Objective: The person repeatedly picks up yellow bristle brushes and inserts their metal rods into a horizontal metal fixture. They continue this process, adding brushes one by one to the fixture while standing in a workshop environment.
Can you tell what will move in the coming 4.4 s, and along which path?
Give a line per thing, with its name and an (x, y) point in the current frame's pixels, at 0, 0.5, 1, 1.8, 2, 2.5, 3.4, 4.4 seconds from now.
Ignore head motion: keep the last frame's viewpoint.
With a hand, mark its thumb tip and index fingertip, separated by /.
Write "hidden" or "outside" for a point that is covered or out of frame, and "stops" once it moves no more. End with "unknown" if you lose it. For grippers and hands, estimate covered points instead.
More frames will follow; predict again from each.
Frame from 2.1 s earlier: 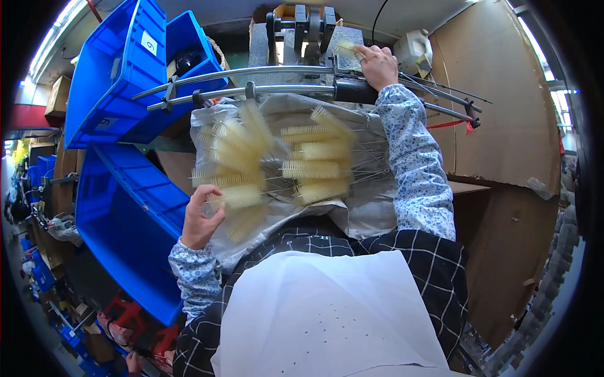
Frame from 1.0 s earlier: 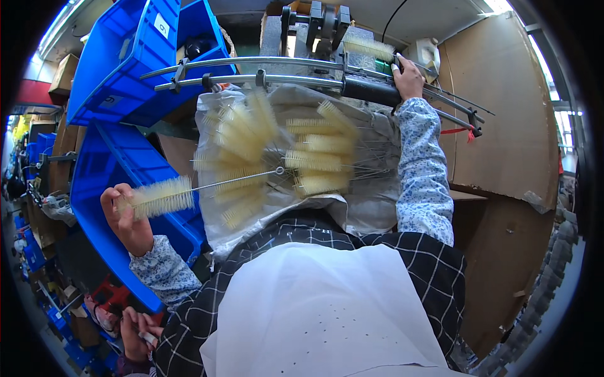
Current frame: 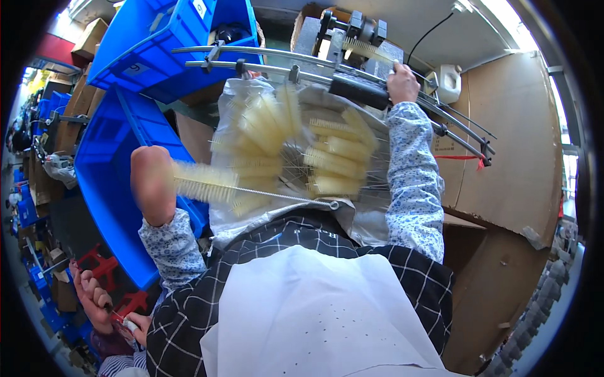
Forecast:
yellow bristle brush: (374, 54) (408, 73) hidden hidden hidden hidden hidden hidden
yellow bristle brush: (208, 184) (253, 130) (315, 113) (394, 68) (393, 68) (398, 67) (345, 44) (354, 149)
yellow bristle brush: hidden hidden hidden (261, 142) (261, 144) (205, 136) (212, 134) (335, 130)
black sliding carriage: (360, 90) (389, 105) (389, 105) (389, 105) (389, 105) (391, 106) (324, 82) (386, 102)
left hand: (160, 177)/(152, 153) (201, 130)/(203, 110) (280, 118)/(280, 107) (250, 145)/(247, 133) (241, 147)/(241, 135) (164, 147)/(158, 137) (154, 141)/(150, 124) (306, 127)/(305, 114)
right hand: (394, 73)/(396, 64) (435, 88)/(433, 84) (375, 124)/(398, 93) (404, 79)/(402, 70) (401, 79)/(399, 69) (413, 80)/(417, 66) (370, 63)/(370, 58) (394, 142)/(387, 122)

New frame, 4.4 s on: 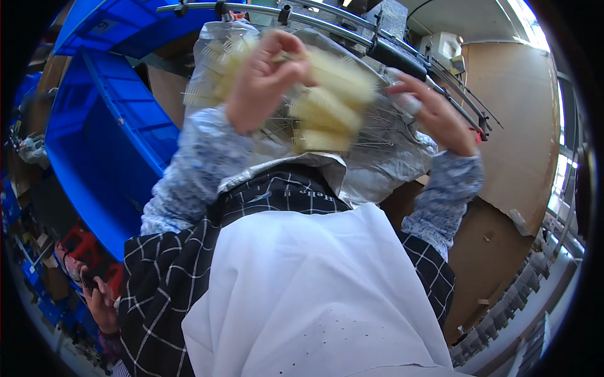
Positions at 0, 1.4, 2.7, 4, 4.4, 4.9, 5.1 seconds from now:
yellow bristle brush: (340, 75) (355, 73) (399, 24) (381, 10) outside (411, 21) (437, 44)
yellow bristle brush: hidden hidden (190, 99) (201, 103) (221, 97) (231, 72) (253, 81)
black sliding carriage: (398, 59) (398, 59) (398, 59) (367, 41) (342, 25) (400, 62) (400, 62)
left hand: (304, 69)/(304, 53) (238, 124)/(228, 87) (139, 99)/(144, 80) (145, 99)/(150, 77) (160, 89)/(168, 66) (170, 72)/(177, 53) (205, 72)/(212, 57)
right hand: (404, 99)/(395, 77) (391, 92)/(368, 63) (410, 39)/(405, 24) (401, 33)/(404, 25) (378, 17)/(380, 13) (445, 43)/(445, 41) (457, 69)/(454, 62)

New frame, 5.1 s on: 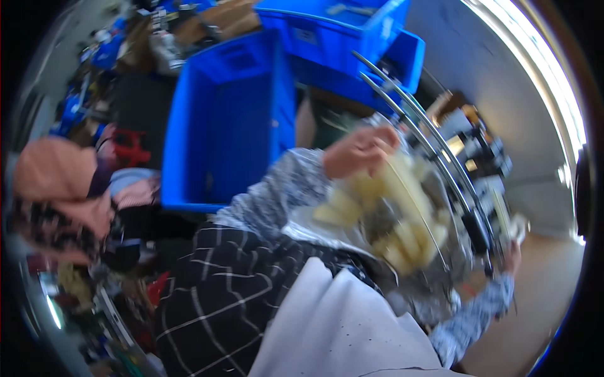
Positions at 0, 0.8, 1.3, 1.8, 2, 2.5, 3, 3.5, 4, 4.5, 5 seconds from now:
yellow bristle brush: (404, 187) (459, 221) (486, 195) (486, 189) (486, 187) (485, 188) (465, 153) (488, 194) hidden hidden hidden
yellow bristle brush: hidden hidden (392, 172) (389, 184) (386, 185) (376, 163) (352, 134) (374, 118) (468, 203) (484, 191) (483, 186)
yellow bristle brush: (415, 178) (415, 178) (415, 178) (415, 178) (415, 178) (415, 178) (415, 178) (415, 178) (415, 178) (406, 181) (398, 184)
black sliding carriage: (477, 231) (477, 231) (477, 231) (477, 231) (477, 231) (475, 216) (459, 178) (481, 219) stops
left hand: (381, 157)/(389, 151) (409, 195)/(418, 161) (388, 169)/(395, 148) (389, 183)/(397, 169) (380, 180)/(391, 172) (353, 136)/(357, 128) (325, 92)/(325, 79) (345, 76)/(353, 67) (461, 167)/(462, 162) (388, 172)/(409, 175) (389, 174)/(403, 170)
right hand: (508, 240)/(508, 233) (463, 242)/(466, 225) (487, 209)/(489, 199) (488, 199)/(487, 189) (488, 195)/(490, 186) (490, 212)/(496, 205) (474, 180)/(476, 175) (495, 216)/(497, 210) (489, 236)/(485, 228) (486, 202)/(488, 194) (485, 200)/(487, 191)

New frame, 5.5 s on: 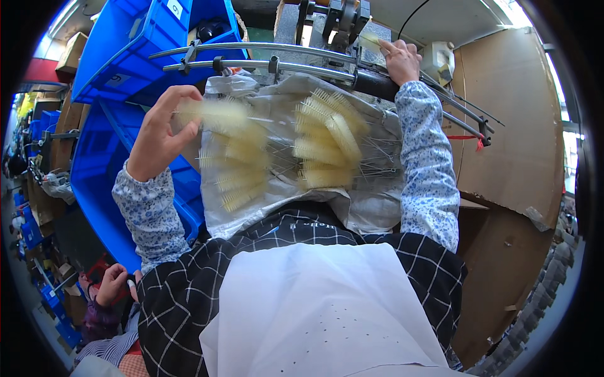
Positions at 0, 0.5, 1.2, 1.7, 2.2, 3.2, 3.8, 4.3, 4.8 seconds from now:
yellow bristle brush: (375, 41) (388, 46) (327, 25) (393, 45) hidden hidden hidden hidden hidden
yellow bristle brush: (219, 115) (191, 101) (193, 89) (211, 85) (354, 86) (380, 44) (390, 46) (329, 27) (388, 44)
yellow bristle brush: hidden hidden hidden hidden hidden (220, 106) (179, 88) (188, 84) (204, 81)
black sliding carriage: (377, 85) (384, 87) (311, 67) (382, 87) (382, 87) (382, 87) (385, 87) (311, 67) (383, 86)
left hand: (197, 122)/(198, 98) (160, 118)/(152, 90) (155, 107)/(144, 79) (173, 97)/(164, 74) (334, 90)/(328, 67) (201, 109)/(204, 83) (140, 103)/(131, 81) (145, 98)/(137, 73) (161, 89)/(157, 69)
right hand: (386, 51)/(380, 42) (408, 66)/(415, 54) (357, 44)/(357, 38) (425, 59)/(424, 51) (376, 97)/(371, 78) (392, 54)/(383, 42) (408, 64)/(413, 53) (357, 44)/(358, 39) (415, 58)/(415, 51)

